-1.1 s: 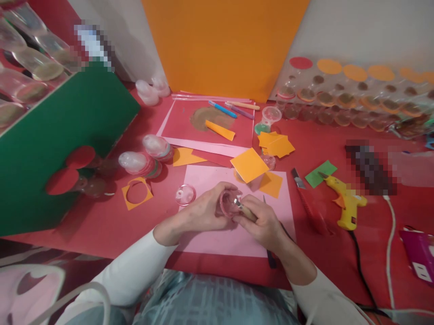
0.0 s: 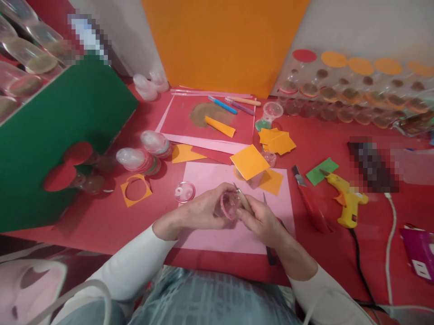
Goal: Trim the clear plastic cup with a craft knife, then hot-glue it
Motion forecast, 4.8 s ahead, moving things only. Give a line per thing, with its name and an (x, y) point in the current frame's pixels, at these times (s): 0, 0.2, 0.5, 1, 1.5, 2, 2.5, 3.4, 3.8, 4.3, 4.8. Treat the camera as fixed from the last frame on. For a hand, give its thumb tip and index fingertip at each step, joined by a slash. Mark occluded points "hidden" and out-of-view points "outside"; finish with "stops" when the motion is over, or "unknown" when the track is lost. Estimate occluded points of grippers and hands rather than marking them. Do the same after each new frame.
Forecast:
clear plastic cup with pink rim: (230, 205) (229, 207) (229, 209) (229, 202) (229, 200) (229, 201) (227, 203) (221, 184) stops
craft knife with wooden handle: (245, 202) (244, 201) (244, 203) (252, 197) (251, 202) (246, 204) (253, 200) (242, 197) (236, 197) stops
left hand: (229, 222)/(238, 199) (229, 223)/(239, 199) (228, 226)/(240, 203) (233, 222)/(239, 192) (233, 219)/(238, 188) (232, 220)/(238, 192) (235, 221)/(240, 191) (225, 192)/(223, 176) (221, 190)/(221, 179) (222, 190)/(221, 184) (221, 189)/(221, 184)
right hand: (237, 210)/(237, 211) (236, 211)/(237, 212) (236, 214)/(238, 212) (241, 206)/(241, 208) (238, 207)/(242, 213) (240, 207)/(243, 212) (241, 205)/(245, 207) (245, 202)/(238, 191) (246, 204)/(234, 196) (245, 205)/(232, 195) (244, 203)/(231, 194)

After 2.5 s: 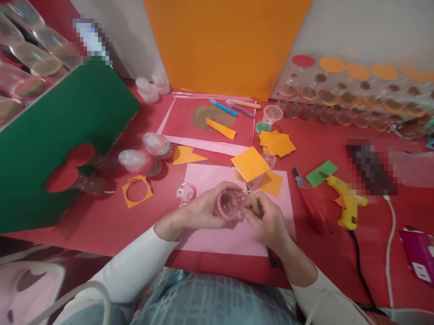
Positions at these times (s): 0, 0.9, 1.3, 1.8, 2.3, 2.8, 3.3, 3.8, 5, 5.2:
clear plastic cup with pink rim: (229, 204) (222, 186) stops
craft knife with wooden handle: (254, 201) (243, 198) (237, 198) stops
left hand: (236, 222)/(241, 192) (226, 194)/(224, 178) (222, 192)/(222, 180) (223, 191)/(222, 185) (222, 190)/(222, 186) (222, 190)/(221, 187) (222, 191)/(221, 186) (223, 191)/(221, 184) (223, 190)/(220, 182) (222, 189)/(220, 185)
right hand: (242, 207)/(246, 209) (246, 203)/(239, 193) (247, 206)/(235, 197) stops

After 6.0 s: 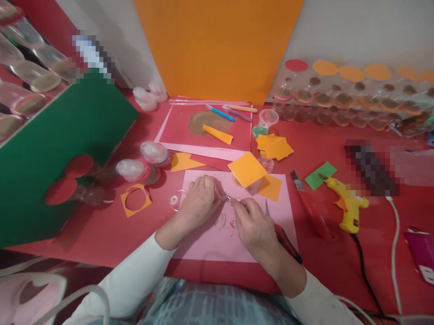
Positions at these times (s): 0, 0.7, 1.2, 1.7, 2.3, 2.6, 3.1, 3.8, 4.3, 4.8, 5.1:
clear plastic cup with pink rim: (219, 190) (215, 192) (226, 202) (226, 204) (227, 204) (227, 204) (227, 203) (218, 193) stops
craft knife with wooden handle: (233, 202) (244, 208) (254, 208) (244, 213) (250, 206) (248, 211) (251, 209) (243, 209) (247, 205) (236, 206) (235, 207)
left hand: (222, 196)/(219, 192) (220, 202)/(215, 185) (235, 215)/(228, 198) (238, 219)/(232, 201) (239, 220)/(232, 201) (240, 222)/(233, 201) (239, 219)/(234, 195) (228, 200)/(222, 184) (229, 203)/(223, 187) (220, 200)/(218, 195) (219, 198)/(218, 195)
right hand: (241, 210)/(230, 199) (248, 211)/(237, 201) (241, 210)/(243, 213) (241, 210)/(240, 218) (242, 209)/(242, 216) (242, 210)/(244, 220) (239, 213)/(242, 216) (241, 212)/(233, 203) (248, 209)/(240, 198) (245, 214)/(234, 204) (245, 212)/(235, 205)

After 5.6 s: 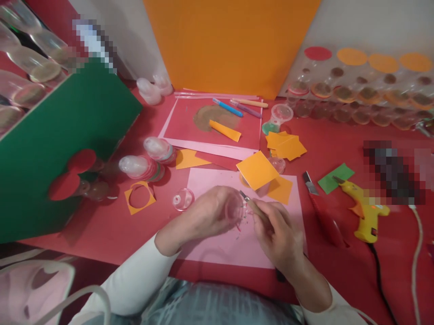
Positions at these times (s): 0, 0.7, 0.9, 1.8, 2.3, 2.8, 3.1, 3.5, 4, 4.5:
clear plastic cup with pink rim: (233, 208) (226, 198) (225, 197) stops
craft knife with wooden handle: (256, 209) (255, 209) (244, 207) (240, 210) (240, 210) (240, 209) (239, 209) (238, 205) (240, 209) (238, 205)
left hand: (234, 219)/(237, 204) (234, 209)/(228, 192) (230, 204)/(225, 187) (225, 200)/(225, 197) stops
right hand: (256, 212)/(252, 201) (256, 213)/(250, 197) (253, 215)/(243, 200) (253, 221)/(240, 209) (250, 221)/(239, 208) (252, 221)/(240, 207) (251, 220)/(240, 207) (250, 218)/(240, 204) (253, 220)/(240, 208) (249, 218)/(239, 204)

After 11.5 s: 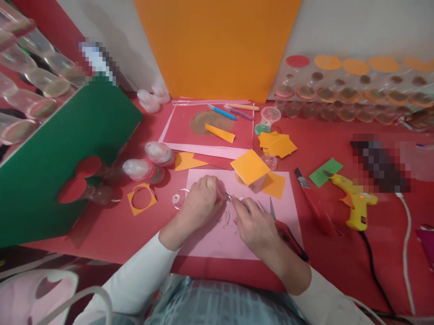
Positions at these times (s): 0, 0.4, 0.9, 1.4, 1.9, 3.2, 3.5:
clear plastic cup with pink rim: (221, 190) (221, 189) (221, 190) (221, 191) (222, 190) (231, 205) (232, 205)
craft knife with wooden handle: (232, 200) (231, 198) (232, 201) (233, 202) (232, 199) (253, 204) (257, 203)
left hand: (220, 195)/(220, 192) (220, 195)/(220, 192) (219, 195)/(219, 191) (219, 195)/(219, 191) (221, 195)/(219, 192) (238, 212)/(238, 196) (241, 212)/(237, 196)
right hand: (240, 212)/(231, 198) (242, 209)/(231, 196) (242, 212)/(232, 199) (242, 212)/(232, 199) (239, 209)/(231, 197) (238, 209)/(257, 216) (241, 208)/(251, 215)

